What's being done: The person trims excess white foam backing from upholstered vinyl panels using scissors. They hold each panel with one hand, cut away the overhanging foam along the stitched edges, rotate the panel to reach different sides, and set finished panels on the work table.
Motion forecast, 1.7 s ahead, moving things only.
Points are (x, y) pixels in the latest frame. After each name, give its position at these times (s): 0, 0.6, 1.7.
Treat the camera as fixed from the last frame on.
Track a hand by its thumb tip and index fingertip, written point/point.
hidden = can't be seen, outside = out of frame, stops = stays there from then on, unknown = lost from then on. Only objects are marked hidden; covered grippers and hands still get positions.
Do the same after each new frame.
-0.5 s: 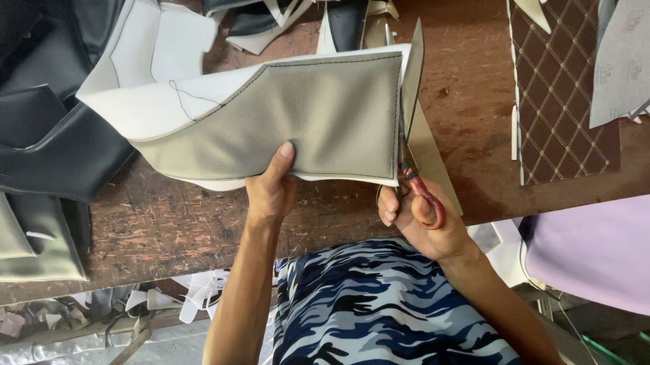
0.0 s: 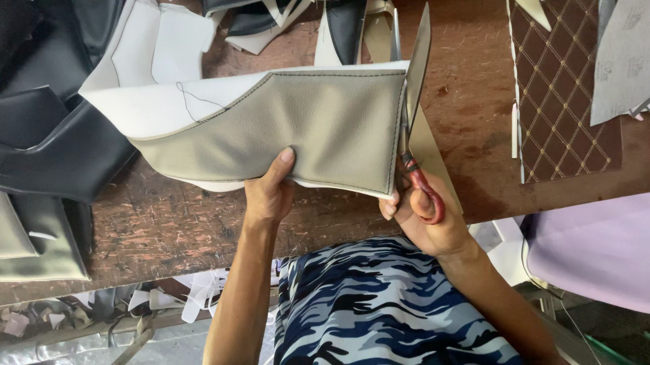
beige vinyl panel with white foam backing: (274, 127) (238, 104) (223, 84)
red-handled scissors: (408, 145) (401, 160) (411, 208)
left hand: (287, 154)/(282, 132) (246, 141)/(241, 97) (185, 105)/(173, 73)
right hand: (427, 197)/(389, 178) (427, 230)/(382, 190) (452, 275)/(403, 232)

